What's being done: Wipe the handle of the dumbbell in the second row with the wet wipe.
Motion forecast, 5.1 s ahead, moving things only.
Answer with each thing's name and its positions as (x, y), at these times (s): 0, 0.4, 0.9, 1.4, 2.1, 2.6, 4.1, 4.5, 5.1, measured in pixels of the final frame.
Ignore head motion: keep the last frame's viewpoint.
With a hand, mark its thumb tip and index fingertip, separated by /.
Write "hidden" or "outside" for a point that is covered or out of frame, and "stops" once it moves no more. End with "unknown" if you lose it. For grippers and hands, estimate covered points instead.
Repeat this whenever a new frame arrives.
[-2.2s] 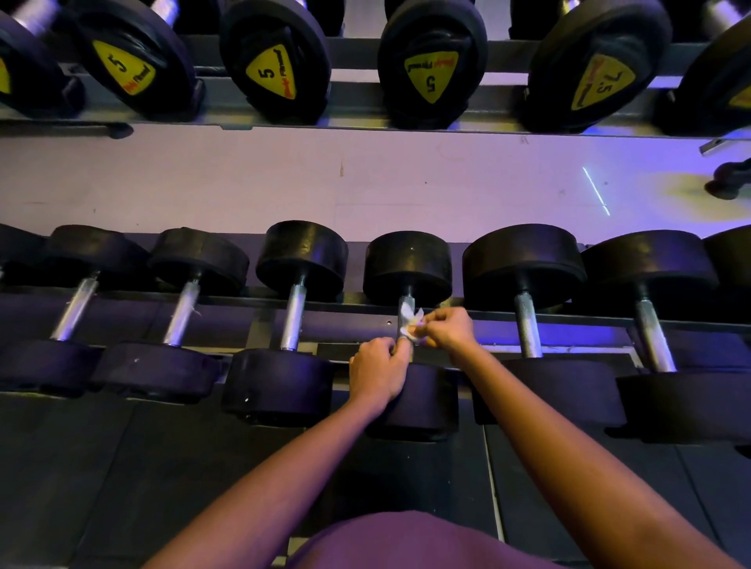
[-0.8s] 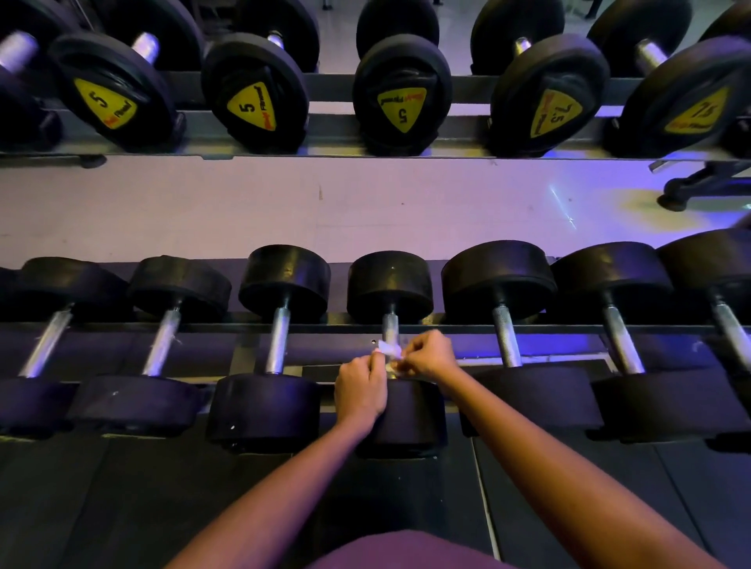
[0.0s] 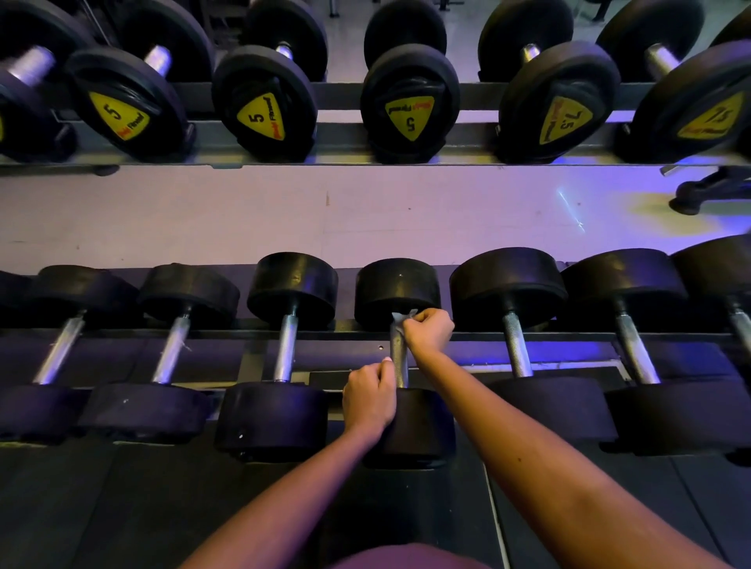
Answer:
crumpled white wet wipe: (401, 320) (402, 321) (403, 369) (411, 356) (400, 364) (401, 360) (513, 315) (531, 344) (514, 340)
left hand: (386, 358)/(395, 388) (386, 357)/(395, 385) (385, 357)/(393, 382) (385, 357)/(393, 385) (386, 359)/(394, 387) (385, 358)/(395, 387) (499, 340)/(493, 367) (525, 348)/(524, 382) (527, 353)/(523, 385)
right hand: (406, 319)/(407, 323) (403, 323)/(408, 325) (406, 374)/(413, 375) (417, 370)/(422, 370) (406, 373)/(412, 375) (406, 373)/(411, 373) (512, 326)/(519, 327) (540, 355)/(544, 352) (520, 345)/(531, 350)

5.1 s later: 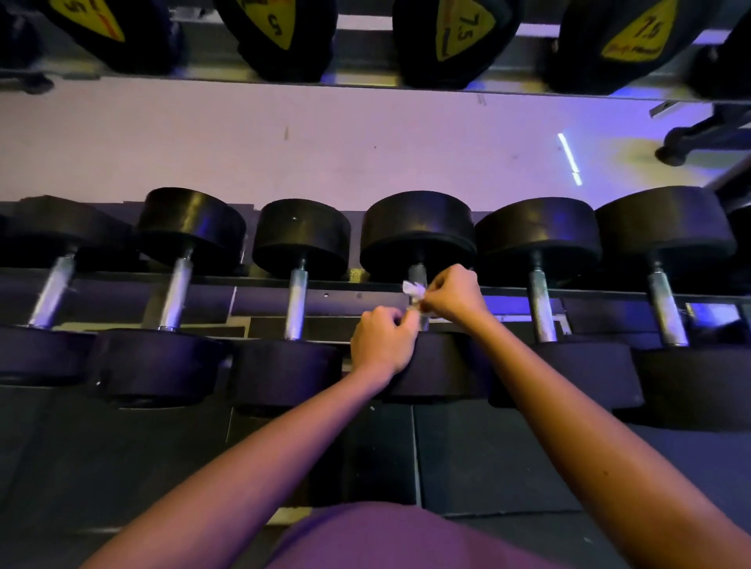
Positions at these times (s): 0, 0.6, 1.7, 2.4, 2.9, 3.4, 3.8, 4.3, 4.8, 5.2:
crumpled white wet wipe: (414, 293) (417, 275) (418, 274) (418, 314) (419, 270) (410, 285) (411, 311) (419, 299) (425, 274) (426, 290)
left hand: (412, 308)/(403, 341) (418, 306)/(413, 334) (423, 315)/(416, 346) (427, 316)/(420, 341) (423, 318)/(421, 343) stops
right hand: (420, 299)/(430, 304) (419, 285)/(428, 283) (421, 278)/(426, 280) (423, 320)/(435, 329) (424, 273)/(426, 273) (421, 286)/(423, 289) (406, 308)/(428, 314) (428, 308)/(434, 311) (421, 286)/(431, 283) (425, 300)/(436, 302)

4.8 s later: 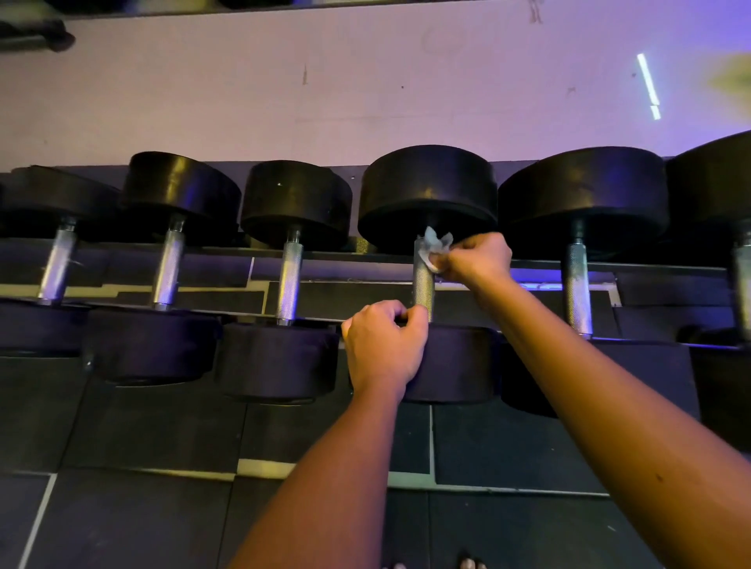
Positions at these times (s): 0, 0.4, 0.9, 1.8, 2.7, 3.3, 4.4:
crumpled white wet wipe: (433, 248) (432, 268) (416, 283) (411, 246) (412, 288) (423, 300) (425, 238)
left hand: (417, 304)/(414, 336) (416, 303)/(415, 331) (416, 304)/(415, 334) (400, 300)/(399, 340) (403, 296)/(409, 329) (405, 301)/(403, 337) (406, 301)/(414, 328)
right hand: (428, 261)/(440, 258) (432, 279)/(442, 282) (424, 289)/(433, 289) (427, 253)/(425, 255) (425, 299)/(433, 295) (434, 314)/(437, 309) (435, 238)/(444, 233)

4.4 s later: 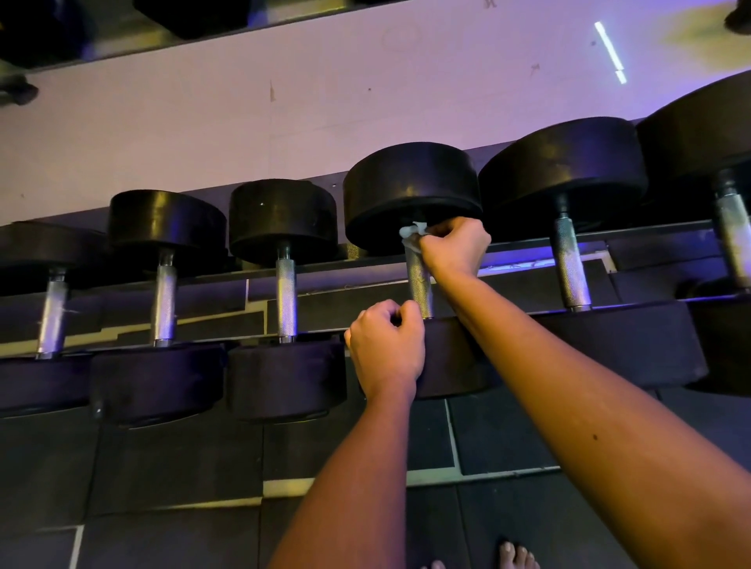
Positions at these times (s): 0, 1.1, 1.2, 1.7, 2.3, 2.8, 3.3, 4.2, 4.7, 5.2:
crumpled white wet wipe: (413, 236) (416, 275) (416, 291) (418, 290) (418, 237) (420, 290) (431, 294) (614, 275) (586, 235) (577, 290)
left hand: (403, 301)/(416, 325) (407, 302)/(409, 332) (408, 304)/(411, 332) (405, 301)/(409, 332) (406, 300)/(415, 326) (405, 303)/(408, 334) (406, 299)/(413, 328) (560, 292)/(569, 299) (592, 292)/(591, 319) (592, 293)/(616, 324)
right hand: (423, 234)/(431, 228) (415, 282)/(435, 277) (412, 297)/(435, 286) (419, 292)/(435, 287) (418, 239)/(430, 236) (435, 295)/(440, 294) (441, 308)/(442, 304) (629, 280)/(635, 286) (598, 237)/(595, 232) (564, 288)/(600, 295)

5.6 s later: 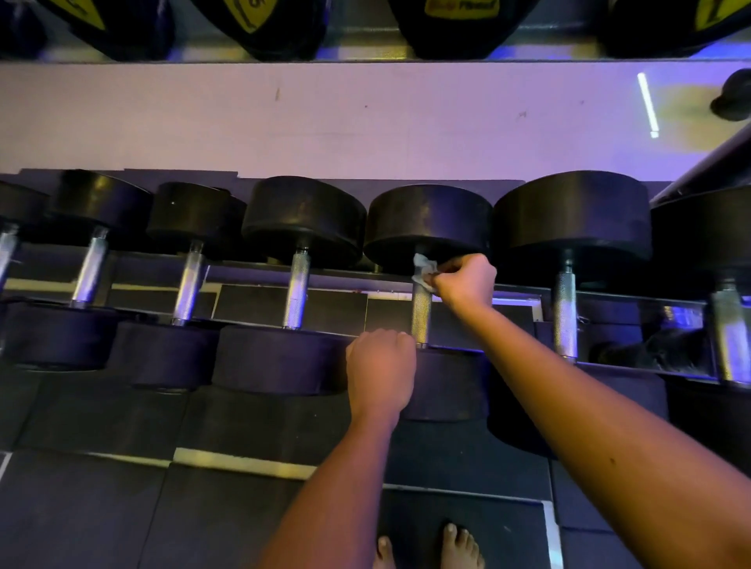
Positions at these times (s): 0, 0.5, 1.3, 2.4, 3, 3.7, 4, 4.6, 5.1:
crumpled white wet wipe: (425, 271) (423, 288) (426, 271) (424, 327) (410, 327) (398, 328) (416, 269) (427, 289) (423, 326)
right hand: (428, 275)/(437, 271) (430, 295)/(433, 295) (430, 281)/(442, 275) (432, 339)/(434, 331) (402, 324)/(433, 334) (405, 324)/(426, 316) (420, 273)/(429, 270) (430, 302)/(436, 294) (431, 332)/(435, 332)

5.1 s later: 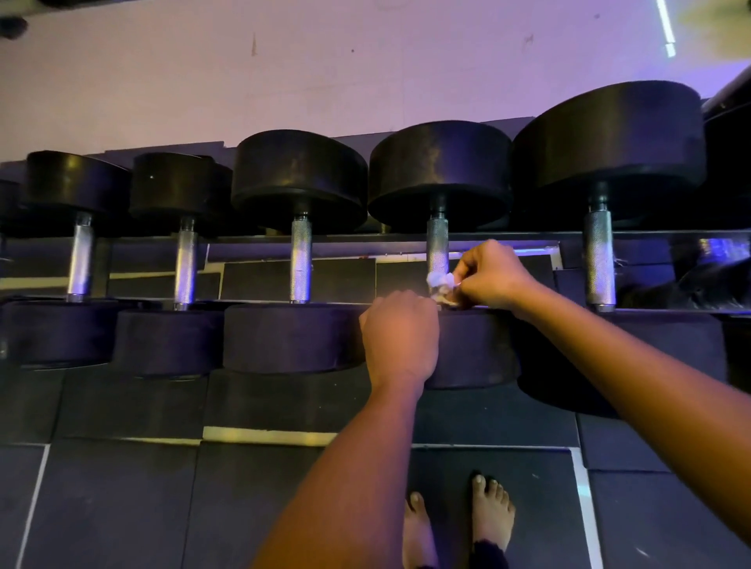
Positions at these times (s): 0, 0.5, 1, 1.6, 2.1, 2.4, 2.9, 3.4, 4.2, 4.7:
crumpled white wet wipe: (442, 286) (442, 275) (436, 219) (442, 219) (446, 282) (450, 283) (451, 241) (448, 226) (425, 249) (439, 232)
right hand: (451, 292)/(456, 292) (454, 289)/(456, 283) (444, 225)/(453, 214) (448, 224)/(453, 221) (446, 301)/(456, 294) (444, 294)/(457, 291) (440, 254)/(457, 248) (446, 233)/(455, 227) (436, 252)/(439, 252) (443, 240)/(449, 237)

